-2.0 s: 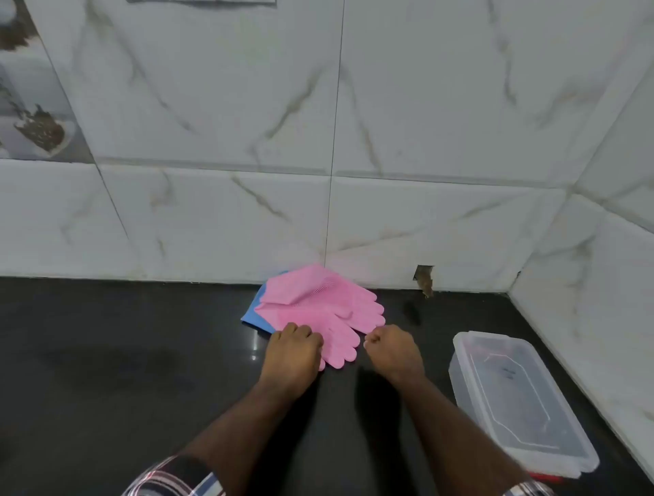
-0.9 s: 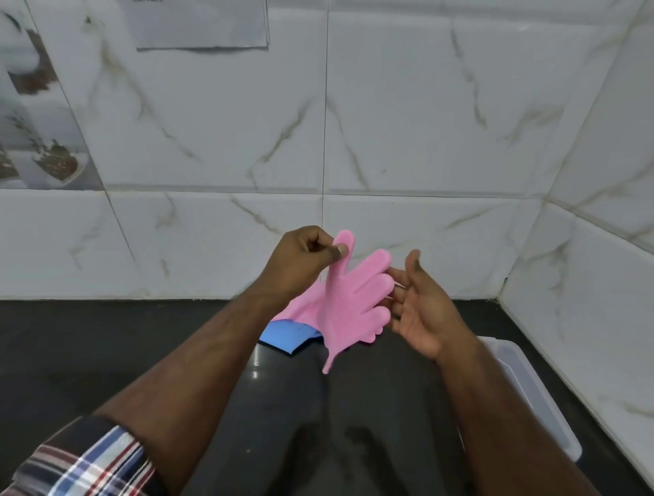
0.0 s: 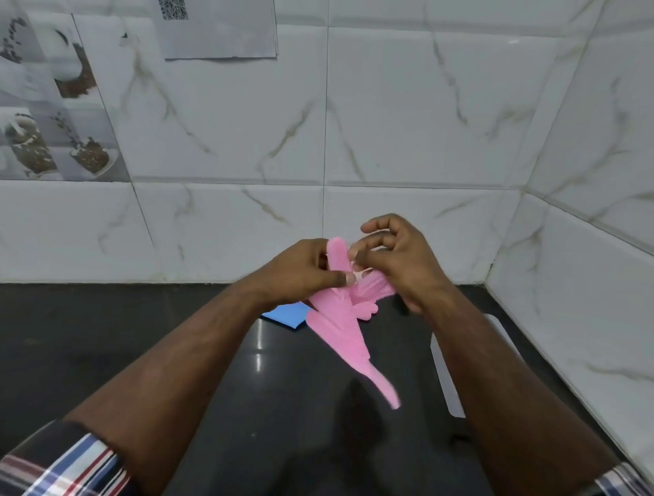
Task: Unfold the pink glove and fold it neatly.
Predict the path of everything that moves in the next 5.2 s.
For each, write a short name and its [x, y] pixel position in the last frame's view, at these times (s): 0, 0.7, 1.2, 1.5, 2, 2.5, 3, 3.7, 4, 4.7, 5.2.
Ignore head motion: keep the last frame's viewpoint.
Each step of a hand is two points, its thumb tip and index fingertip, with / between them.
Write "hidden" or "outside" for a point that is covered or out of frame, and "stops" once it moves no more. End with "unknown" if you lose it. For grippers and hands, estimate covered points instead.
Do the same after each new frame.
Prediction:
pink silicone glove: [342, 317] [347, 343] [317, 411] [308, 414] [301, 412] [329, 425] [335, 421] [318, 395] stops
pink silicone glove: [365, 309] [365, 309] [365, 309] [365, 309] [365, 309] [365, 309] [365, 309] [365, 309] [365, 309] [311, 304] [307, 296]
left hand: [354, 276]/[353, 264] [335, 282]/[341, 287] [251, 385]/[260, 386] [230, 400]/[221, 392] [267, 448]/[274, 442] [284, 454]/[292, 449] [301, 446]/[294, 407] [309, 363]/[310, 347] [315, 339]/[314, 326] [305, 334]/[290, 327] [293, 312]/[311, 302]
right hand: [353, 254]/[363, 231] [366, 384]/[352, 350] [385, 381]/[383, 384] [377, 391]/[372, 382] [366, 442]/[356, 435] [380, 431]/[372, 417] [365, 455]/[356, 403] [349, 370]/[349, 356] [343, 343]/[340, 333] [342, 337]/[340, 327] [339, 322]/[336, 295]

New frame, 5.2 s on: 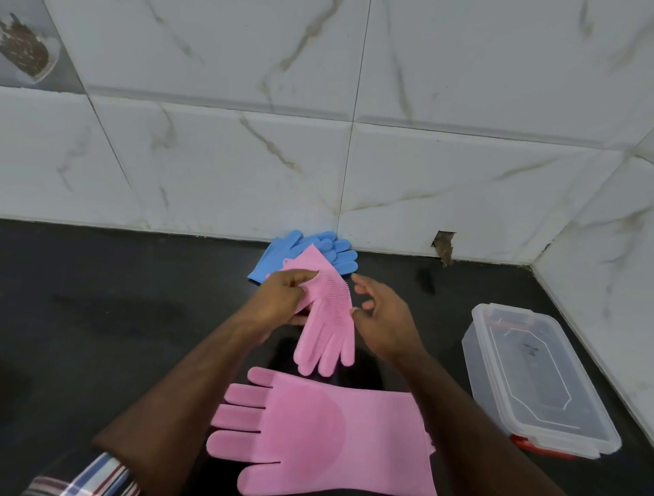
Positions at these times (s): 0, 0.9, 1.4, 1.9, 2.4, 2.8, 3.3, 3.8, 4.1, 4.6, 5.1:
pink silicone glove: [325, 305] [321, 305] [302, 297] [328, 355] [318, 443] [318, 440] [331, 421] [327, 429] [325, 430] [318, 431] [319, 433]
left hand: [300, 292]/[322, 280] [299, 250]/[313, 246] [272, 261]/[278, 250] [268, 321]/[273, 304] [232, 377]/[232, 372] [210, 397]/[213, 394] [217, 401]/[224, 400] [220, 415]/[220, 406] [211, 414]/[218, 407] [221, 412]/[218, 399] [218, 416]/[217, 401]
right hand: [357, 310]/[356, 274] [343, 316]/[348, 306] [377, 291]/[373, 287] [391, 336]/[382, 333] [416, 411]/[419, 397] [409, 420]/[415, 424] [421, 374]/[421, 373] [422, 404]/[426, 374] [417, 401]/[418, 378] [336, 495]/[328, 463] [347, 468]/[334, 463]

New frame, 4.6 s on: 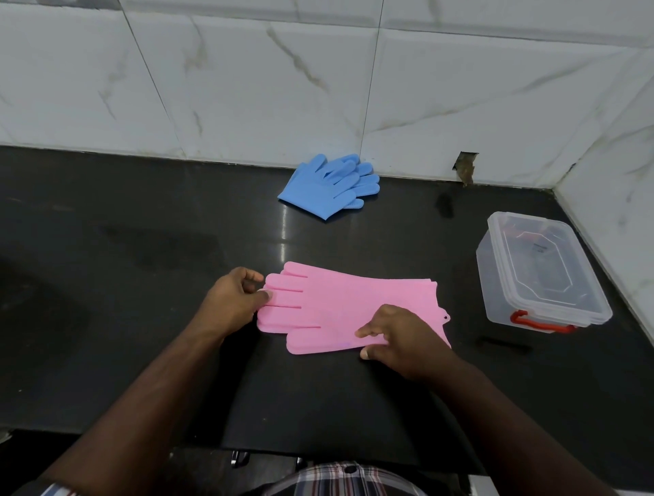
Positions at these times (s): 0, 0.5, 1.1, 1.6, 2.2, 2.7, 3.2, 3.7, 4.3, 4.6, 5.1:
left hand: [266, 292]/[262, 284] [264, 293]/[262, 283] [259, 317]/[268, 301] [345, 304]/[334, 270] [348, 307]/[324, 269] [285, 267]/[286, 270] [276, 272]/[275, 262] [344, 306]/[331, 274] [350, 312]/[333, 271] [360, 323]/[332, 271] [363, 333]/[331, 271]
right hand: [362, 351]/[355, 332] [370, 332]/[359, 331] [366, 347]/[354, 344] [412, 297]/[412, 278] [430, 269]/[433, 263] [426, 278]/[428, 269] [423, 274]/[429, 270] [376, 301]/[378, 274] [415, 299]/[431, 279] [412, 293]/[423, 288] [415, 315]/[411, 273]

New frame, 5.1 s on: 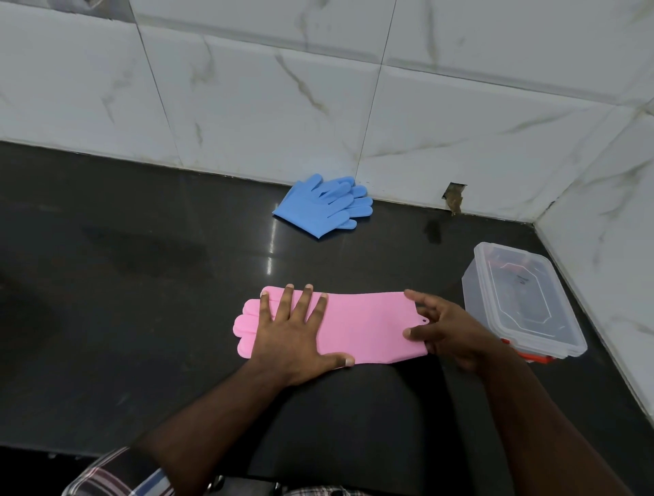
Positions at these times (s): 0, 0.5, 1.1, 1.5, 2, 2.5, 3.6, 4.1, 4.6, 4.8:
pink silicone glove: [335, 327] [339, 326] [349, 317] [329, 327] [311, 324] [311, 315] [358, 325] [348, 321] [344, 312] [349, 312]
left hand: [351, 354]/[322, 289] [325, 362]/[317, 292] [339, 364]/[332, 287] [338, 362]/[327, 296] [326, 271]/[319, 279] [280, 299]/[282, 302] [372, 263]/[377, 270] [275, 309]/[268, 300] [265, 289]/[258, 278] [285, 289]/[287, 269]
right hand: [403, 339]/[400, 296] [414, 339]/[408, 290] [403, 322]/[396, 254] [320, 315]/[314, 240] [322, 320]/[318, 239] [335, 277]/[340, 250] [396, 290]/[382, 293] [411, 308]/[408, 307] [413, 312]/[410, 308] [407, 332]/[406, 307]

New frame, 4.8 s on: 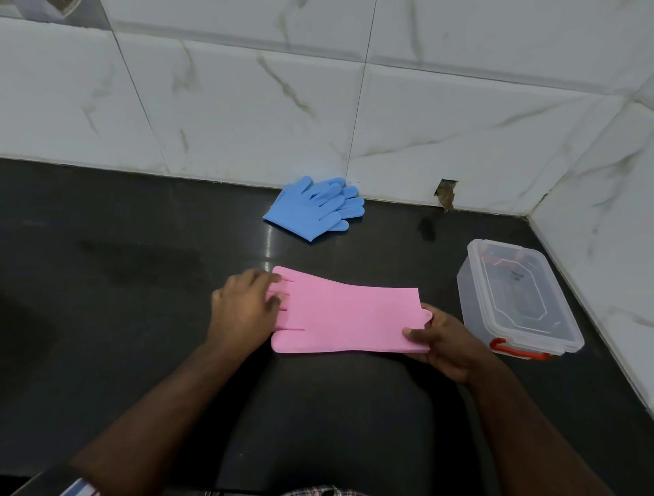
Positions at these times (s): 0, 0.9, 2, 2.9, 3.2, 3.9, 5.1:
pink silicone glove: [342, 317] [345, 314] [293, 316] [282, 311] [281, 311] [290, 313] [266, 312]
left hand: [276, 296]/[278, 276] [328, 346]/[333, 280] [294, 277]/[298, 278] [259, 289]/[254, 285] [248, 285]/[252, 291] [285, 304]/[284, 271] [345, 281]/[343, 248]
right hand: [403, 334]/[401, 309] [399, 335]/[400, 292] [285, 305]/[294, 246] [295, 319]/[300, 289] [303, 313]/[309, 284] [302, 308]/[305, 280] [360, 306]/[357, 269]

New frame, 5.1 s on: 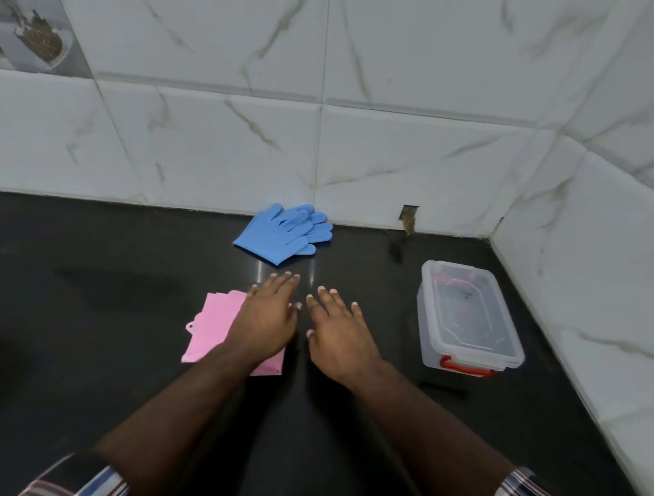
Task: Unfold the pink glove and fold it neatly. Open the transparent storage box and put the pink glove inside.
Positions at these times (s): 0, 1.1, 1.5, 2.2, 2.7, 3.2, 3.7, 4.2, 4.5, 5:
transparent storage box with red latches: [466, 323] [388, 332] [386, 322] [385, 312] [387, 315] [391, 311] [391, 310] [396, 312] stops
transparent box lid: [471, 313] [387, 322] [385, 313] [382, 305] [384, 310] [386, 307] [385, 303] [397, 286] [481, 249] [490, 328]
left hand: [298, 301]/[297, 270] [355, 302]/[347, 295] [353, 288]/[359, 287] [349, 281]/[347, 275] [353, 280]/[354, 281] [355, 278]/[353, 279] [351, 279]/[351, 277] [366, 248]/[375, 243] [435, 240]/[436, 227] [459, 340]/[464, 311]
right hand: [311, 326]/[310, 290] [426, 310]/[428, 290] [416, 304]/[419, 279] [409, 295]/[419, 269] [406, 277]/[410, 277] [414, 273]/[414, 266] [421, 274]/[410, 271] [438, 252]/[433, 245] [544, 218]/[525, 236] [527, 350]/[525, 320]

